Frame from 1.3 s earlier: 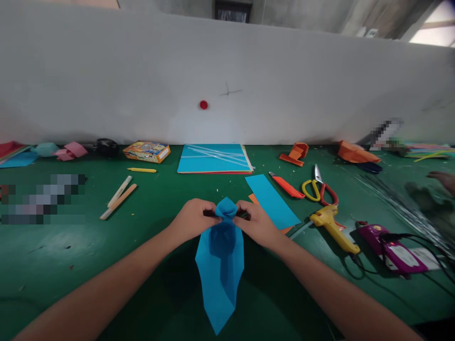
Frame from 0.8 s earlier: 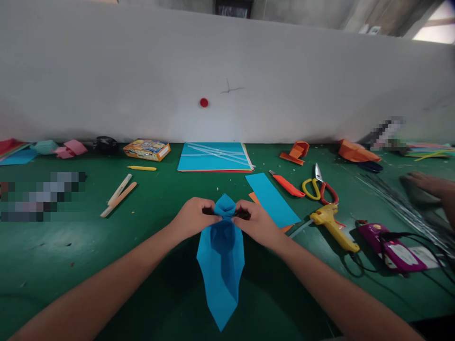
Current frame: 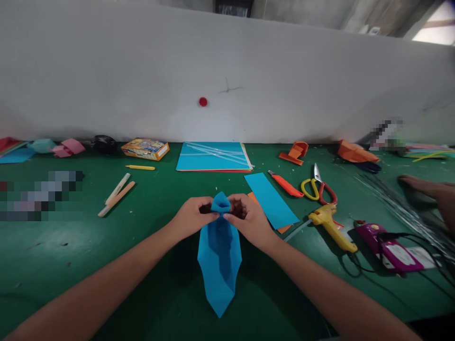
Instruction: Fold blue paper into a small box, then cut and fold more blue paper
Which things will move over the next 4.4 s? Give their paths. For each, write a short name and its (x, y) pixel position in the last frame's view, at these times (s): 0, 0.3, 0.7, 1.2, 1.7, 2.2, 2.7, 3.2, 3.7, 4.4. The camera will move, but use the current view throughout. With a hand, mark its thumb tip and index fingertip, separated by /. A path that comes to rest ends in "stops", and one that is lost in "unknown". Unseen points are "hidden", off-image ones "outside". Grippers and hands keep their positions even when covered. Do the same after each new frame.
folded blue paper box: (220, 250) (216, 253) (216, 254) (214, 256) (226, 257) (222, 262) (222, 262) (217, 264) (212, 266) (205, 271)
left hand: (220, 216)/(221, 213) (218, 216)/(219, 217) (215, 215)/(217, 216) (216, 213)/(219, 214) (217, 207)/(217, 212) (214, 215)/(219, 215) (204, 220)/(219, 221) (207, 219)/(217, 226) (205, 221)/(212, 222) (203, 226)/(205, 227)
right hand: (225, 215)/(225, 202) (225, 215)/(224, 212) (226, 214)/(226, 215) (229, 213)/(228, 217) (230, 213)/(234, 218) (228, 214)/(227, 215) (237, 220)/(227, 223) (233, 224)/(220, 231) (223, 226)/(218, 218) (221, 225)/(219, 226)

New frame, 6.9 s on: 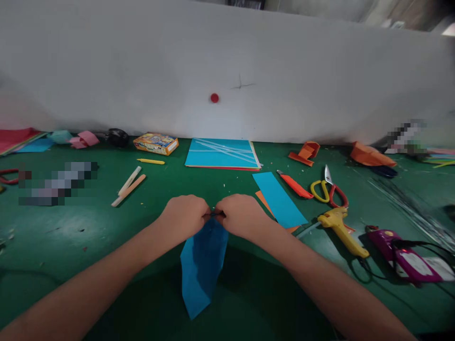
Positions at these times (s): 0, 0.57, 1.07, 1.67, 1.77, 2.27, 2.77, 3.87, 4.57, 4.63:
folded blue paper box: (203, 262) (206, 257) (200, 257) (208, 252) (209, 252) (222, 250) (225, 247) (231, 244) (217, 212) (219, 212)
left hand: (206, 215)/(202, 222) (203, 215)/(199, 220) (203, 215)/(207, 223) (206, 213)/(203, 217) (209, 213)/(206, 215) (209, 209)/(203, 219) (203, 203)/(195, 217) (209, 255)/(220, 232) (218, 237)/(196, 227) (221, 240)/(199, 234)
right hand: (218, 214)/(222, 219) (222, 211)/(223, 217) (220, 217)/(225, 221) (224, 211)/(219, 212) (223, 211)/(221, 215) (225, 207)/(224, 212) (236, 206)/(227, 195) (239, 232)/(223, 229) (245, 215)/(241, 227) (242, 216)/(240, 227)

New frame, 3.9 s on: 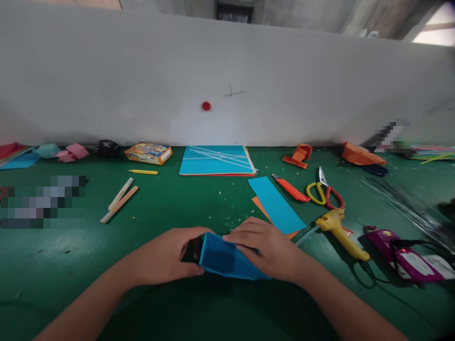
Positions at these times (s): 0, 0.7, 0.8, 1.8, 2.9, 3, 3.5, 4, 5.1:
folded blue paper box: (229, 258) (213, 223) (216, 223) (226, 233) (221, 256) (221, 258) (229, 259) (244, 255) (233, 251)
left hand: (206, 272)/(217, 245) (215, 251)/(192, 241) (218, 253)/(195, 248) (211, 257)/(216, 234) (206, 223)/(197, 240) (209, 228)/(199, 244) (236, 243)/(235, 231) (242, 257)/(245, 205) (225, 233)/(216, 236)
right hand: (237, 244)/(220, 241) (243, 225)/(239, 238) (240, 226)/(238, 238) (244, 222)/(236, 218) (237, 238)/(227, 240) (237, 241)/(227, 244) (236, 244)/(233, 233) (241, 236)/(234, 226) (241, 236)/(245, 241)

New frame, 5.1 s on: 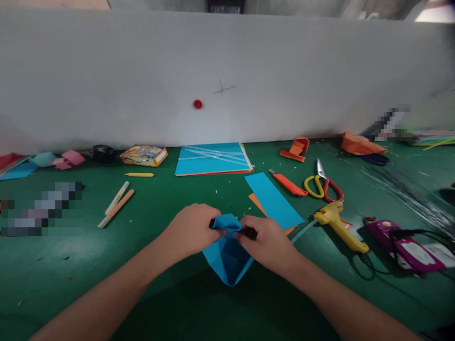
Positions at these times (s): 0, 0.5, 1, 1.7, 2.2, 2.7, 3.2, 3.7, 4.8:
folded blue paper box: (229, 250) (240, 223) (242, 229) (237, 233) (236, 233) (241, 219) (241, 215) (237, 215) (235, 226)
left hand: (221, 232)/(211, 235) (226, 223)/(212, 229) (230, 225)/(230, 224) (226, 222)/(224, 206) (234, 229)/(231, 215) (232, 214)/(226, 214) (227, 220)/(224, 218) (221, 210)/(222, 209) (229, 224)/(233, 223)
right hand: (237, 234)/(240, 239) (250, 213)/(256, 219) (248, 218)/(256, 224) (244, 224)/(244, 228) (241, 226)/(238, 226) (248, 212)/(250, 215) (253, 207)/(252, 208) (249, 211)/(248, 212) (241, 219)/(244, 223)

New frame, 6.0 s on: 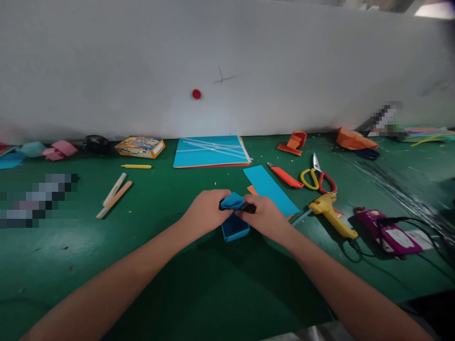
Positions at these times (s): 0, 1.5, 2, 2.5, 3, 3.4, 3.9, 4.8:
folded blue paper box: (234, 219) (230, 220) (228, 220) (229, 221) (231, 214) (224, 219) (228, 220) (232, 214)
left hand: (230, 210)/(226, 213) (227, 210)/(218, 210) (230, 213)/(225, 210) (232, 215)/(225, 215) (227, 204)/(225, 205) (227, 207)/(229, 205) (226, 209)/(229, 206) (236, 242)/(237, 226)
right hand: (238, 212)/(236, 212) (237, 210)/(240, 210) (235, 212)/(232, 203) (236, 213)/(230, 206) (237, 205)/(238, 203) (232, 212)/(232, 213) (230, 211)/(232, 217) (233, 208)/(238, 217)

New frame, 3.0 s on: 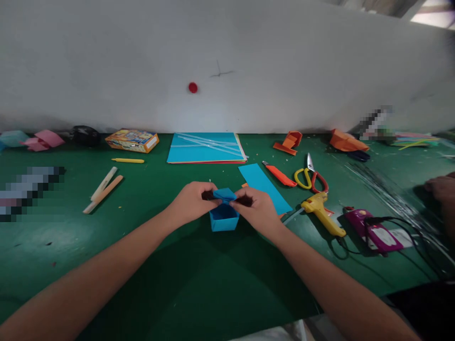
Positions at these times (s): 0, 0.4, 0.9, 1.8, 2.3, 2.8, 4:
folded blue paper box: (224, 211) (217, 216) (221, 217) (225, 211) (230, 213) (231, 216) (219, 220)
left hand: (220, 201)/(218, 202) (221, 204)/(222, 202) (219, 206)/(223, 203) (229, 239)/(230, 223) (228, 244)/(232, 233) (222, 207)/(222, 197) (222, 212)/(217, 216)
right hand: (230, 203)/(231, 201) (225, 210)/(226, 211) (223, 208)/(225, 214) (227, 205)/(231, 214) (231, 207)/(235, 216) unknown

